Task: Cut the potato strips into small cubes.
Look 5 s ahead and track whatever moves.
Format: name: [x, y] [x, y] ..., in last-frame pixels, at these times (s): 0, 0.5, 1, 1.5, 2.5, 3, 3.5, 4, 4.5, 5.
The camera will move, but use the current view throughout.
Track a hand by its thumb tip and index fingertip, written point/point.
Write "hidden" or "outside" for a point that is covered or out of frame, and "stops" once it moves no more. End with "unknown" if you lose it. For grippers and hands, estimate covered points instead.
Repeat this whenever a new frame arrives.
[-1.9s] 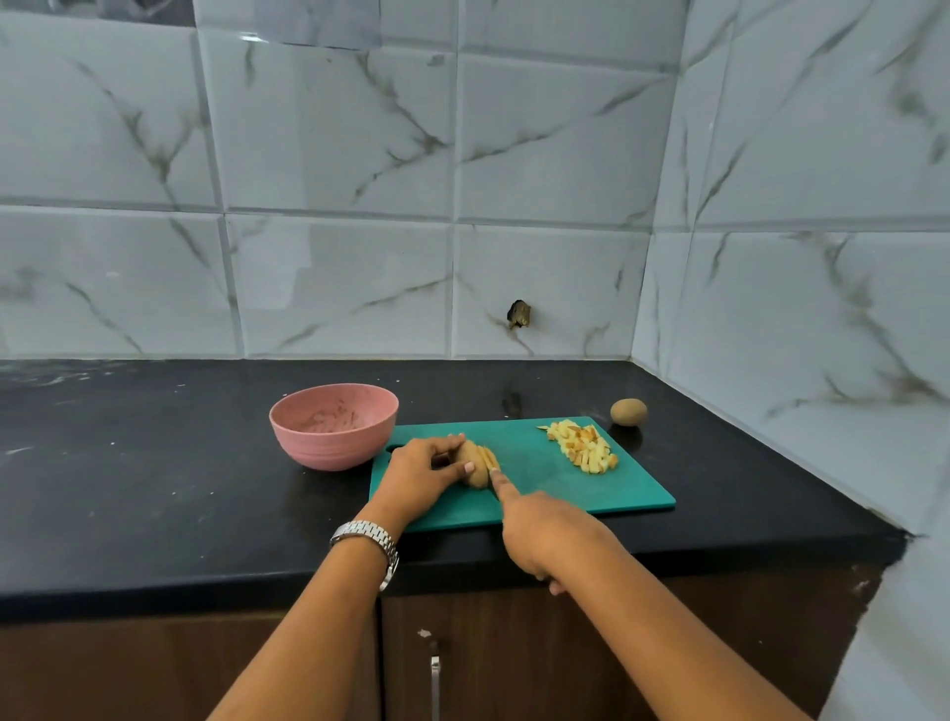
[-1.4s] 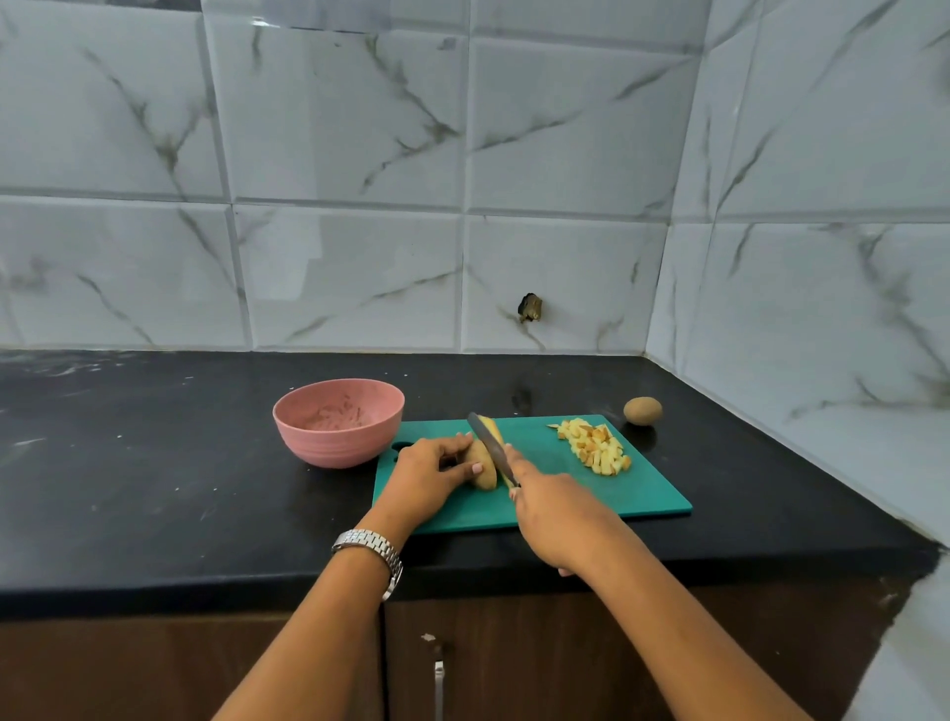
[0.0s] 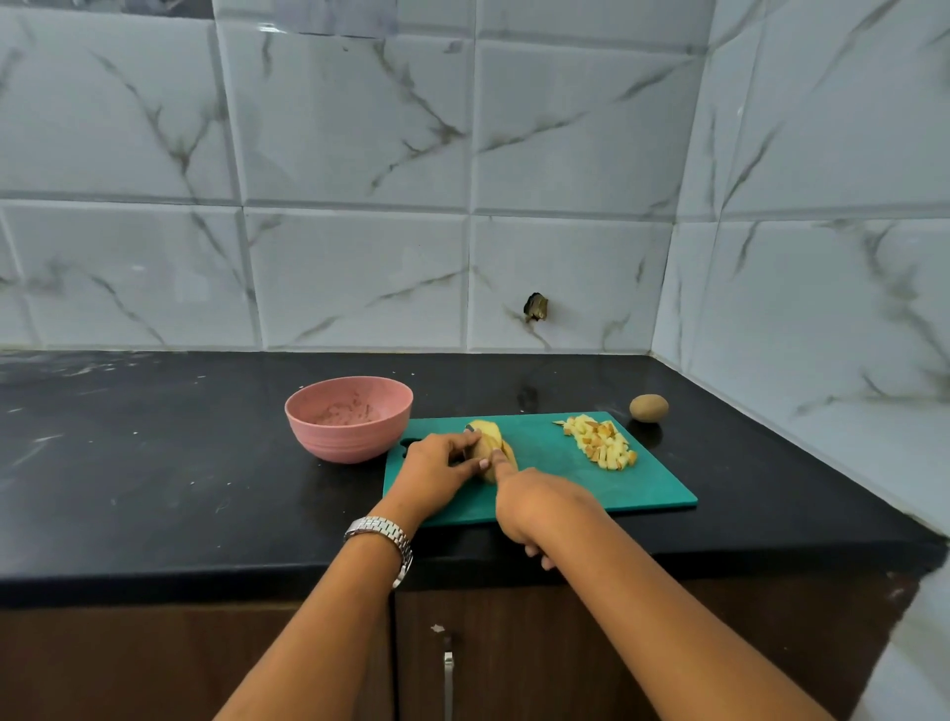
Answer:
black-handled kitchen knife: [496, 458] [500, 460] [526, 471] [503, 457] [484, 454] [488, 463] [494, 465] [512, 474] [529, 445] [524, 412]
small potato end slice: [508, 453] [508, 453] [508, 453] [508, 453] [508, 453] [508, 453] [508, 453] [508, 453] [524, 450] [532, 448]
left hand: [484, 461]/[476, 427] [486, 462]/[475, 428] [485, 461]/[474, 430] [484, 460]/[476, 429] [480, 462]/[475, 433] [479, 462]/[471, 434] [478, 458]/[467, 428] [490, 466]/[483, 437] [498, 471]/[481, 444] [487, 457]/[484, 445]
right hand: [517, 517]/[494, 439] [533, 532]/[496, 443] [541, 494]/[527, 443] [517, 487]/[509, 435] [534, 535]/[494, 441] [534, 541]/[490, 447] [556, 562]/[496, 461] [532, 510]/[512, 450] [542, 474]/[540, 427] [505, 461]/[538, 448]

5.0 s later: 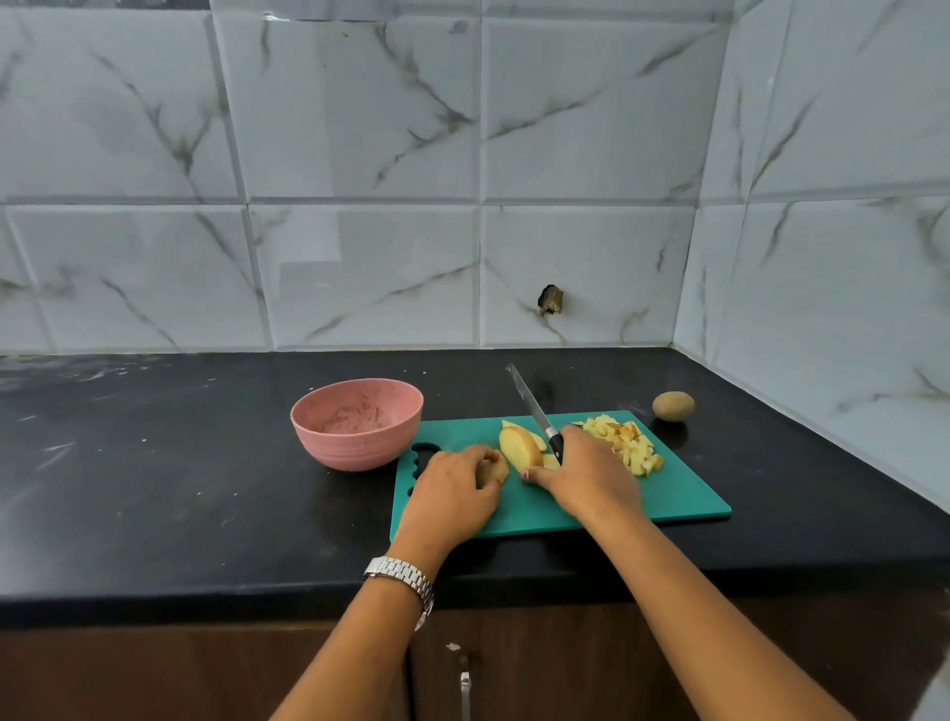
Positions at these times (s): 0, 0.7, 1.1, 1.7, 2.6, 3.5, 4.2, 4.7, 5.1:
black-handled kitchen knife: [540, 415] [566, 401] [505, 427] [520, 473] [519, 485] [511, 476] [509, 487] [536, 476] [510, 485]
small potato end slice: [551, 462] [563, 447] stops
left hand: [502, 464]/[498, 450] [462, 471]/[487, 455] [484, 462]/[480, 456] [503, 473]/[492, 450] [499, 476]/[494, 455] [495, 475]/[493, 452] [495, 476]/[489, 455] stops
right hand: [521, 467]/[556, 453] [559, 444]/[576, 424] [524, 472]/[521, 466] [531, 499]/[531, 462] [551, 537]/[528, 464] [527, 497]/[518, 455] [552, 550]/[518, 466] [559, 509]/[546, 455] [531, 514]/[518, 458]

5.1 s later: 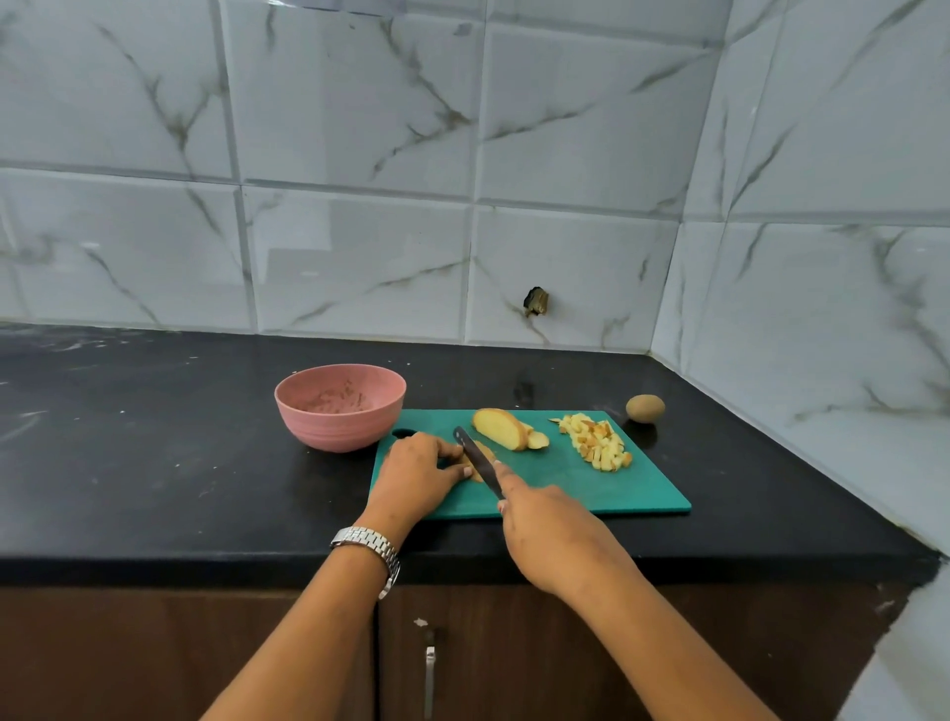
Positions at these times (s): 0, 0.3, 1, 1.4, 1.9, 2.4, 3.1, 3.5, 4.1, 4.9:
black-handled kitchen knife: [485, 470] [471, 454] [498, 491] [494, 464] [474, 466] [461, 449] [465, 453] [456, 449] [534, 491] [523, 492]
left hand: [468, 461]/[467, 448] [466, 462]/[468, 452] [468, 464]/[461, 451] [467, 462]/[458, 453] [458, 459]/[461, 450] [457, 460]/[462, 456] [456, 455]/[458, 460] [452, 456]/[456, 463] [457, 453]/[456, 431] [442, 433]/[459, 421]
right hand: [503, 498]/[494, 445] [512, 510]/[486, 440] [527, 523]/[508, 461] [511, 486]/[502, 441] [500, 504]/[485, 448] [491, 489]/[472, 431] [490, 489]/[473, 437] [497, 517]/[468, 440] [553, 505]/[539, 462] [530, 514]/[531, 472]

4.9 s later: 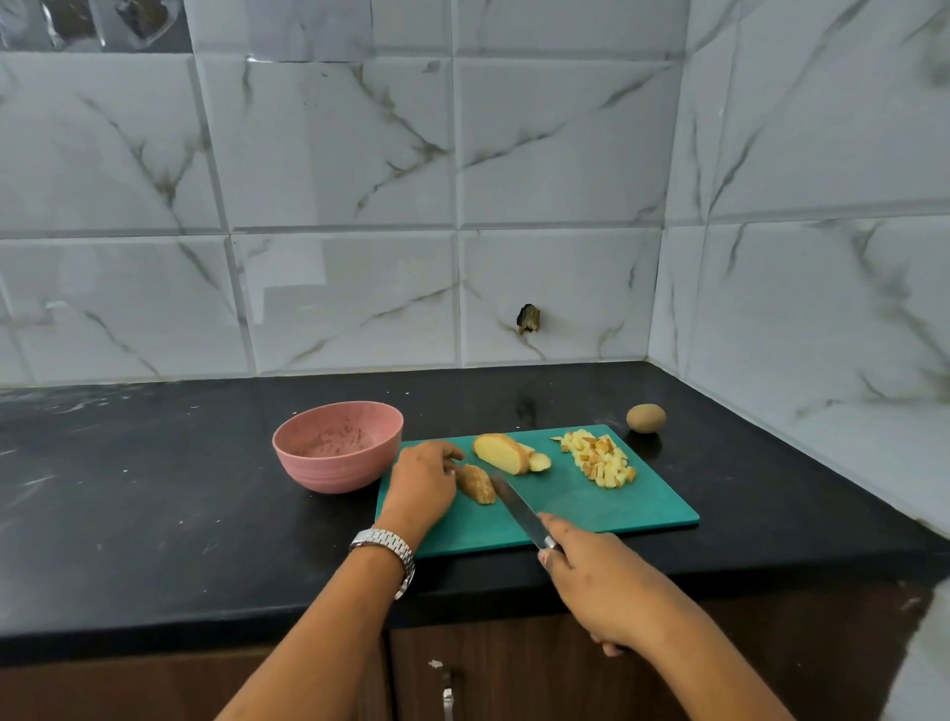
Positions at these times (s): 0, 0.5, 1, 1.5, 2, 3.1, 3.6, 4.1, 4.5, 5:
black-handled kitchen knife: [527, 519] [573, 475] [582, 484] [588, 487] [579, 498] [539, 527] [518, 517] [507, 517] [499, 522] [494, 523]
potato strip: hidden hidden hidden hidden [490, 485] [497, 507] [503, 508] [500, 509] stops
left hand: [443, 464]/[459, 450] [456, 474]/[477, 460] [443, 473]/[470, 472] [468, 472]/[488, 458] [478, 479]/[482, 475] [492, 500]/[500, 496] [492, 501]/[499, 497] [480, 508]/[478, 491] [471, 509]/[463, 487] [470, 508]/[459, 487]
right hand: [535, 542]/[534, 497] [587, 497]/[582, 460] [597, 508]/[595, 474] [603, 515]/[601, 480] [582, 515]/[583, 490] [565, 564]/[552, 495] [579, 583]/[537, 495] [548, 578]/[519, 495] [541, 590]/[514, 504] [531, 582]/[507, 503]

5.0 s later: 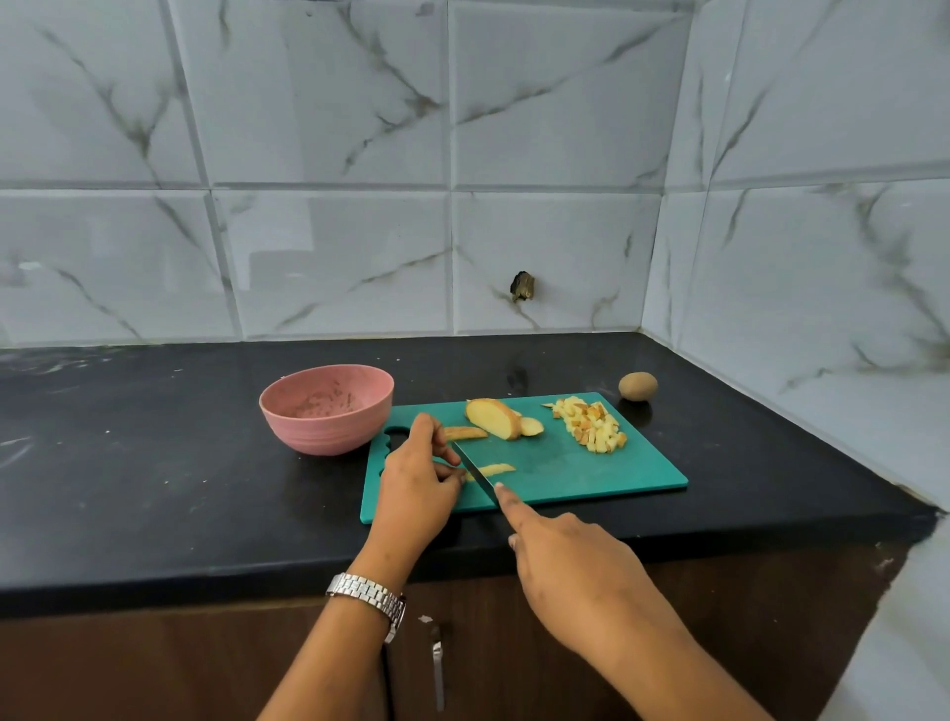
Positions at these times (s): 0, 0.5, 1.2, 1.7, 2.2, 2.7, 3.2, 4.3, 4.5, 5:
black-handled kitchen knife: [485, 485] [504, 472] [506, 498] [558, 471] [595, 464] [582, 471] [585, 469] [584, 472] [573, 476] [540, 483]
potato strip: [485, 471] [484, 472] [505, 465] [562, 450] [576, 446] stops
potato strip: [466, 434] [466, 434] [460, 432] [471, 432] [472, 432] [475, 433] [475, 435] [478, 441] [486, 446] [506, 470]
left hand: [461, 470]/[450, 450] [462, 468]/[453, 441] [421, 432]/[447, 414] [441, 432]/[454, 423] [446, 427]/[457, 417] [447, 427]/[455, 425] [456, 424]/[466, 419] [473, 437]/[475, 433] [483, 444]/[484, 441] [499, 464]/[506, 458]
right hand: [521, 541]/[498, 465] [524, 508]/[515, 444] [520, 523]/[506, 469] [570, 495]/[564, 440] [607, 487]/[602, 437] [592, 493]/[587, 441] [597, 493]/[590, 443] [599, 493]/[588, 445] [587, 498]/[576, 446] [567, 516]/[551, 458]

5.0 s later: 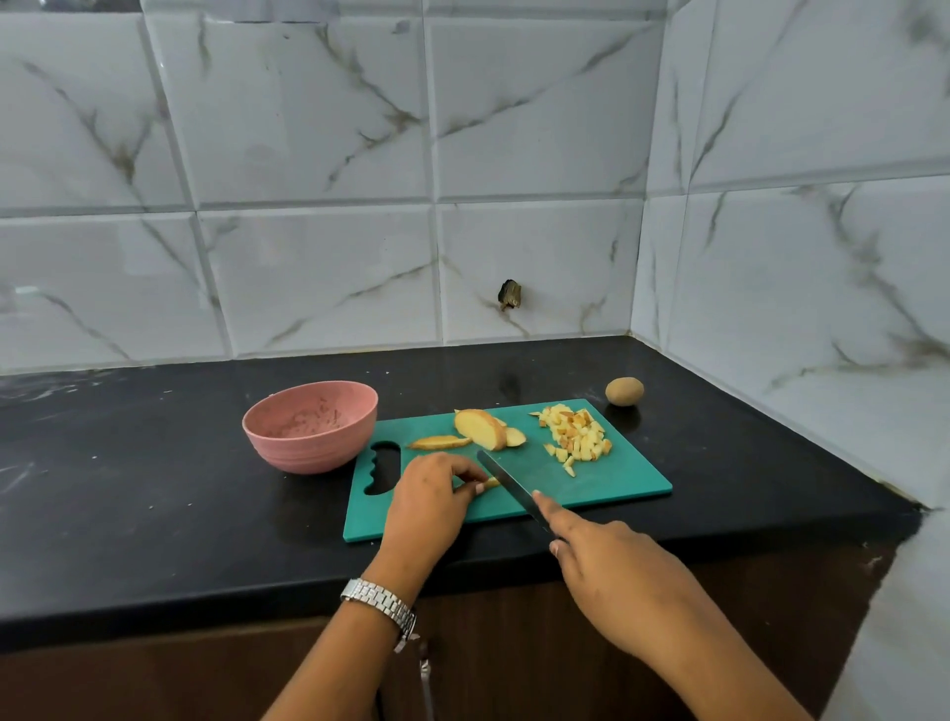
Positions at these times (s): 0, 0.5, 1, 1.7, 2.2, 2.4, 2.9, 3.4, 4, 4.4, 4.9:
black-handled kitchen knife: [521, 495] [499, 479] [491, 478] [477, 495] [470, 481] [466, 496] [475, 477] [488, 508] [553, 498] [584, 480] [520, 491]
potato strip: [487, 483] [482, 483] [480, 484] [483, 481] [471, 485] [477, 484] [473, 484] [489, 475] [489, 475] [562, 454] hidden
potato strip: [441, 444] [441, 444] [441, 444] [441, 444] [441, 444] [441, 444] [441, 444] [441, 444] [456, 449] [460, 460] [476, 479]
left hand: [483, 476]/[490, 470] [476, 475]/[482, 471] [473, 473]/[469, 470] [456, 480]/[455, 471] [445, 487]/[444, 472] [442, 486]/[440, 472] [444, 484]/[433, 470] [415, 445]/[411, 428] [440, 437]/[447, 436] [450, 452]/[455, 451] [475, 471]/[473, 470]
right hand: [548, 527]/[532, 469] [533, 532]/[515, 465] [525, 530]/[504, 458] [510, 536]/[489, 468] [497, 516]/[481, 455] [505, 543]/[477, 474] [502, 515]/[487, 454] [505, 537]/[491, 479] [569, 519]/[555, 465] [598, 501]/[589, 451] [536, 517]/[524, 461]

